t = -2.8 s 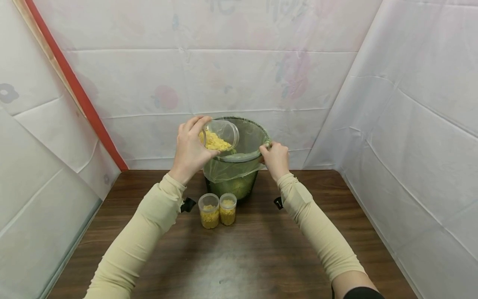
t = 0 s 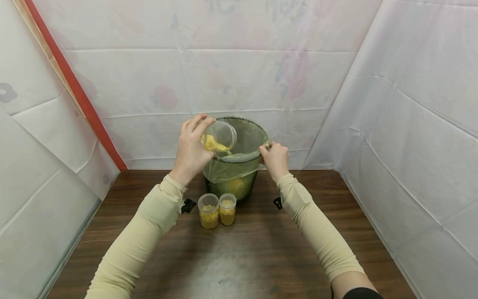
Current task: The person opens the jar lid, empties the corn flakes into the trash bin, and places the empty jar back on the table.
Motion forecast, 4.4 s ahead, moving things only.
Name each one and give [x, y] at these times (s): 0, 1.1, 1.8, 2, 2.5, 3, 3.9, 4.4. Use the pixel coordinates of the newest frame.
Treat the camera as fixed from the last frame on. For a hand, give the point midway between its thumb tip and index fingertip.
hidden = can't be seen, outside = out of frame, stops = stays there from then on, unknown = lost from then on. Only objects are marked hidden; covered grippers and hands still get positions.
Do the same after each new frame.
left hand: [206, 135] [207, 135] [208, 133] [208, 132] [209, 132] [208, 134] [211, 133] [216, 136]

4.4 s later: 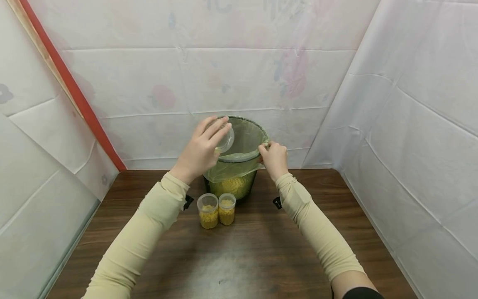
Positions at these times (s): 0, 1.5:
wide clear plastic jar: [220, 137] [209, 135]
left hand: [215, 136] [197, 125]

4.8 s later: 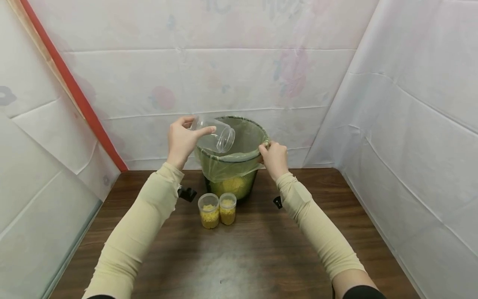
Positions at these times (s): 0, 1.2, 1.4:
left hand: [199, 122] [193, 124] [189, 125]

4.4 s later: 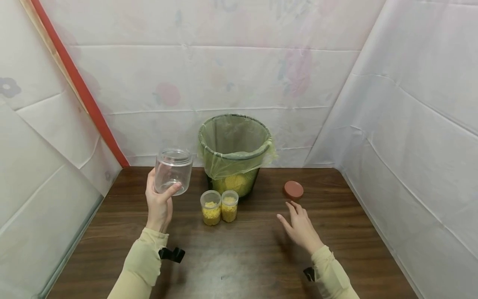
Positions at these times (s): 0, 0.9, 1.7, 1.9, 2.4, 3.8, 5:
wide clear plastic jar: [173, 171] [176, 182] [173, 190] [172, 190] [171, 187] [171, 177] [169, 178]
left hand: [165, 174] [168, 187] [166, 193] [166, 192] [165, 190] [163, 179] [161, 181]
right hand: [276, 210] [283, 212] [287, 213] [288, 213] [293, 213] [303, 217] [307, 217]

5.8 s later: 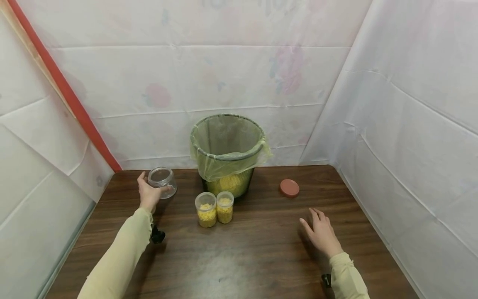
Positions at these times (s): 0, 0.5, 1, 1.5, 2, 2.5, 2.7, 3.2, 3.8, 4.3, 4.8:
slim lidded jar of corn flakes: [225, 208] [225, 208] [225, 208] [225, 208] [225, 208] [225, 208] [225, 208] [225, 208] [229, 208] [233, 208] [237, 210]
left hand: [149, 180] [144, 179] [155, 184] [172, 193] [184, 206] [186, 213] [186, 213] [187, 213] [188, 214] [197, 216] [212, 220]
right hand: [300, 215] [294, 211] [275, 213] [253, 212] [236, 209] [223, 204] [222, 204] [219, 203] [223, 203] [230, 203] [236, 205]

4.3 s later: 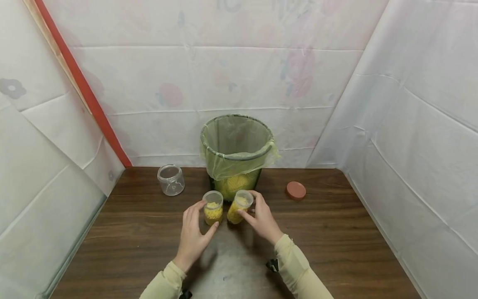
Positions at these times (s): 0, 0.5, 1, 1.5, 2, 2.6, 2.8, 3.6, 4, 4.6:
slim lidded jar of corn flakes: [239, 208] [244, 209] [243, 220] [241, 224] [239, 225] [240, 230] [242, 232] [244, 233] [241, 232] [240, 231]
left hand: [205, 214] [219, 218] [228, 225] [232, 231] [231, 233] [230, 237] [231, 238] [231, 236] [230, 233] [229, 233]
right hand: [237, 202] [243, 204] [241, 216] [240, 221] [239, 219] [244, 222] stops

